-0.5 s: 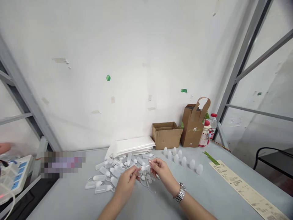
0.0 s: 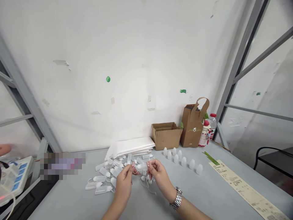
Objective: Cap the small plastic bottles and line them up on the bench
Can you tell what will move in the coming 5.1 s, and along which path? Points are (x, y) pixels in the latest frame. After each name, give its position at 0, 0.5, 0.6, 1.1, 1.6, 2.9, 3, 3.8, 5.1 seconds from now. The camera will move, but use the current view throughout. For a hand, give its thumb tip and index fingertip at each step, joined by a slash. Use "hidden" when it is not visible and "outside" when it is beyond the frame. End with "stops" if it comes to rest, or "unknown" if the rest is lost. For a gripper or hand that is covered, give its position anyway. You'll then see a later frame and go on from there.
small translucent plastic bottle: (142, 167) (146, 166) (146, 167) (143, 169) (143, 170) (153, 172) (173, 162) (189, 169) (188, 170)
left hand: (134, 163)/(137, 173) (132, 164)/(135, 162) (138, 169)/(140, 166) (139, 166)/(138, 180) (141, 166)/(140, 179) (134, 171)/(137, 179) (132, 170)/(135, 175) (129, 170)/(129, 167) (143, 171)/(142, 184)
right hand: (148, 162)/(148, 166) (150, 160)/(154, 167) (149, 161)/(153, 169) (146, 166)/(145, 168) (146, 166)/(145, 170) (160, 170)/(153, 169) (174, 165)/(170, 162) (186, 170)/(188, 170) (150, 160)/(153, 168)

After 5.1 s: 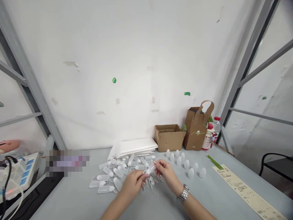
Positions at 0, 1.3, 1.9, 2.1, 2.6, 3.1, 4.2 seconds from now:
small translucent plastic bottle: (152, 169) (148, 170) (149, 172) (148, 173) (152, 170) (150, 172) (157, 165)
left hand: (146, 172)/(145, 185) (142, 166)/(142, 178) (144, 167)/(142, 180) (144, 167)/(142, 180) (139, 168)/(136, 175) (141, 168)/(143, 174) (147, 176)/(141, 185)
right hand: (154, 161)/(156, 169) (150, 170)/(149, 169) (149, 172)/(145, 168) (148, 175)/(144, 169) (154, 172)/(149, 167) (152, 175)/(148, 170) (162, 168)/(157, 166)

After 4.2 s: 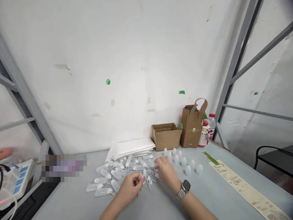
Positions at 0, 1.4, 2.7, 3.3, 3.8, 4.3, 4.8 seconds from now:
small translucent plastic bottle: (154, 164) (159, 164) (158, 164) (157, 164) (158, 164) (165, 161) (165, 161)
left hand: (145, 176)/(139, 186) (122, 174)/(124, 169) (127, 174)/(124, 168) (122, 171)/(124, 165) (118, 163)/(120, 157) (141, 169)/(141, 165) (144, 176)/(146, 169)
right hand: (159, 167)/(154, 166) (158, 163)/(159, 154) (158, 165)/(156, 158) (158, 166)/(155, 159) (157, 165)/(154, 160) (149, 164)/(155, 175) (151, 162)/(155, 172)

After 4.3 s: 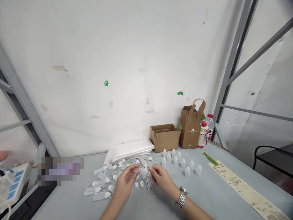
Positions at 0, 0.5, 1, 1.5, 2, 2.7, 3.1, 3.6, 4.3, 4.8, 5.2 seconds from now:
small translucent plastic bottle: (140, 170) (144, 174) (146, 176) (143, 173) (142, 172) (143, 175) (143, 175) (142, 173) (134, 166) (139, 167) (145, 175)
left hand: (139, 171)/(140, 167) (142, 178)/(145, 171) (146, 177)/(148, 180) (141, 176)/(144, 169) (140, 177)/(143, 169) (140, 178)/(146, 172) (140, 177)/(145, 172) (140, 175)/(144, 171) (131, 165)/(134, 168) (135, 168)/(136, 167) (144, 176)/(145, 176)
right hand: (148, 166)/(154, 177) (150, 164)/(154, 174) (155, 159)/(159, 170) (149, 167)/(148, 175) (151, 167)/(151, 165) (146, 170)/(150, 178) (147, 169)/(150, 178) (146, 170)/(148, 174) (149, 172)/(146, 172) (147, 169)/(144, 167) (150, 165)/(147, 170)

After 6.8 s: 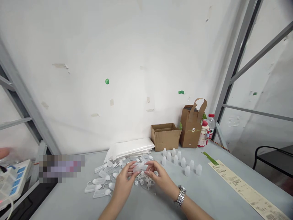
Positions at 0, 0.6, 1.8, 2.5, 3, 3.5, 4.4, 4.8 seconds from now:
small translucent plastic bottle: (140, 167) (161, 155) (169, 154) (173, 161) stops
left hand: (138, 170)/(136, 163) (132, 168)/(132, 163) (129, 168)/(131, 168) (137, 167)/(138, 165) (135, 167)/(135, 166) (138, 168)/(138, 165) (139, 171)/(140, 181) (138, 171)/(140, 180)
right hand: (146, 171)/(145, 166) (163, 154)/(162, 155) (168, 153)/(166, 151) (140, 174)/(140, 179) (140, 177)/(145, 180) (144, 173)/(145, 177) (145, 176)/(140, 175) (146, 174)/(141, 173)

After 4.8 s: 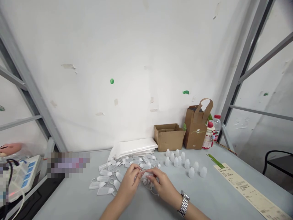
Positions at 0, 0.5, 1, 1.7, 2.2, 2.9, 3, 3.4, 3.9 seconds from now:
small translucent plastic bottle: (147, 175) (148, 175) (149, 175) (149, 173) (150, 172) (158, 166) (159, 165) (169, 155) (174, 165)
left hand: (142, 170)/(143, 180) (141, 170)/(142, 180) (141, 169)/(141, 179) (145, 175)/(145, 178) (146, 176)/(147, 181) (142, 175)/(143, 181) (140, 174)/(142, 181) (134, 169)/(133, 173) (126, 169)/(125, 166)
right hand: (149, 174)/(144, 172) (148, 176)/(145, 170) (151, 179)/(146, 173) (152, 176)/(148, 172) (153, 175)/(146, 171) (163, 165)/(154, 166) (163, 164)/(155, 166) (168, 155)/(168, 151) (177, 168)/(173, 168)

